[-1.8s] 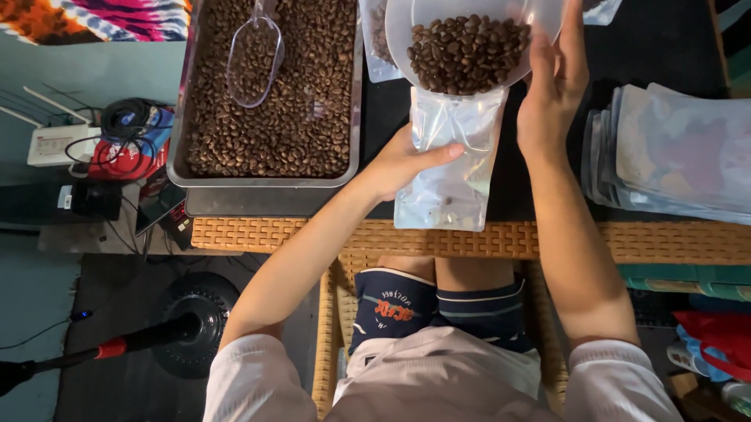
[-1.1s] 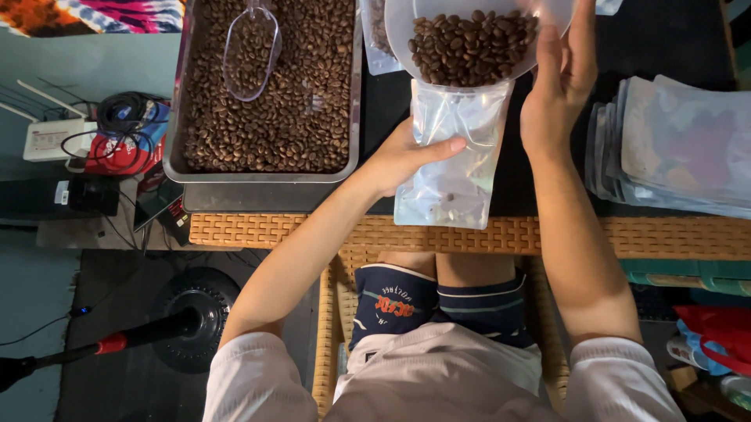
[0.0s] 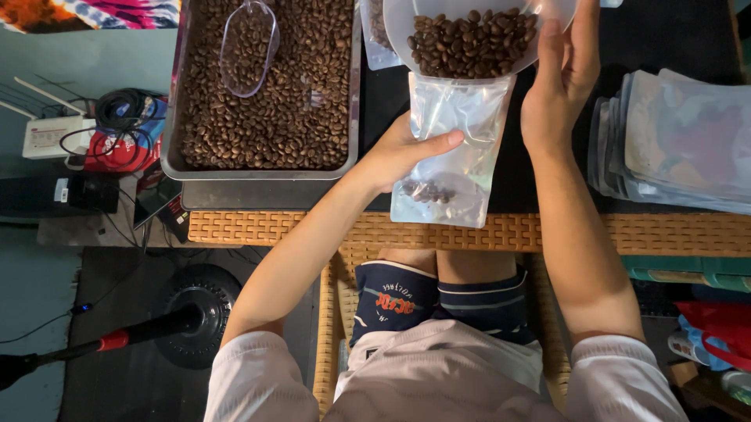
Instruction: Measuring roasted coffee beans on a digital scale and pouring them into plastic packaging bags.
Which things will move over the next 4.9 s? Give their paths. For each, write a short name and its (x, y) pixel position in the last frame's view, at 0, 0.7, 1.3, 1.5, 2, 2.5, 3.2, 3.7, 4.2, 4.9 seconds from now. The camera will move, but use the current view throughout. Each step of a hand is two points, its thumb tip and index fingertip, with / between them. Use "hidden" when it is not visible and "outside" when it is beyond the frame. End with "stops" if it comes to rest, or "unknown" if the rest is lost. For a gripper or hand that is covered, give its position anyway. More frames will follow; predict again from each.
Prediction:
left hand: (458, 138)/(460, 102) (459, 139)/(460, 101) (459, 139)/(461, 103) (458, 136)/(459, 101) (456, 135)/(460, 101) (457, 137)/(461, 101) (413, 96)/(410, 89) (400, 88)/(403, 75) stops

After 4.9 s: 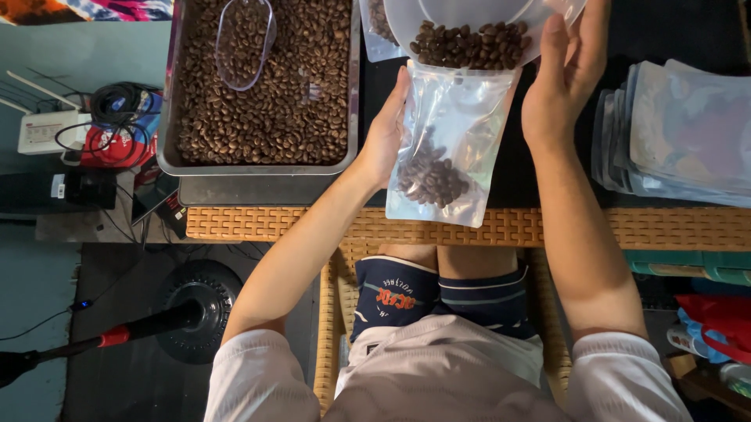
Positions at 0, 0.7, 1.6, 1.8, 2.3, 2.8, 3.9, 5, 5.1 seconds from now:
translucent plastic bowl: (483, 15) (484, 14) (484, 16) (483, 16) (484, 16) (484, 17) (484, 15) (502, 19) (503, 18)
left hand: (399, 84)/(401, 67) (401, 79)/(403, 67) (399, 81)/(402, 68) (400, 79)/(404, 67) (398, 81)/(398, 69) (398, 81)/(401, 68) (400, 75)/(426, 57) (398, 77)/(413, 62) (399, 84)/(402, 66)
right hand: (559, 30)/outside (560, 30)/outside (560, 33)/outside (555, 35)/outside (558, 34)/outside (559, 35)/outside (556, 37)/outside (564, 43)/(632, 9) (563, 45)/(630, 8)

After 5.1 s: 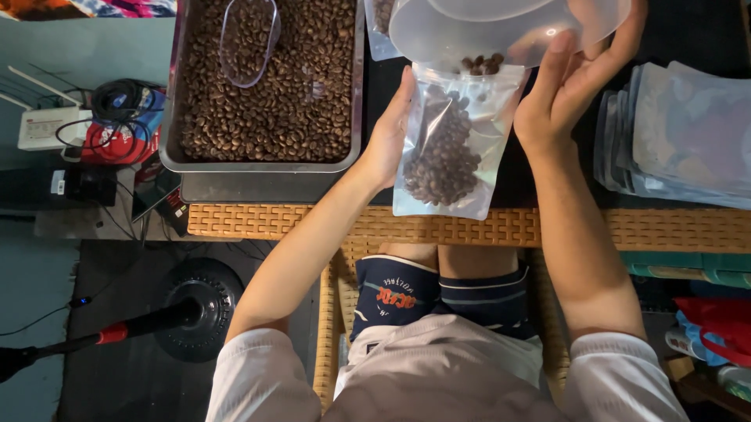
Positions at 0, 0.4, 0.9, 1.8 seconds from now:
translucent plastic bowl: (508, 20) (520, 26) outside (472, 74)
clear silver-backed plastic pouch: (455, 141) (453, 140) (441, 146) (365, 110)
left hand: (403, 84)/(406, 67) (399, 78)/(414, 63) (395, 90)/(401, 74) (324, 81)/(348, 88)
right hand: (567, 47)/(634, 11) (561, 45)/(637, 21) (557, 31)/outside (524, 96)/(517, 72)

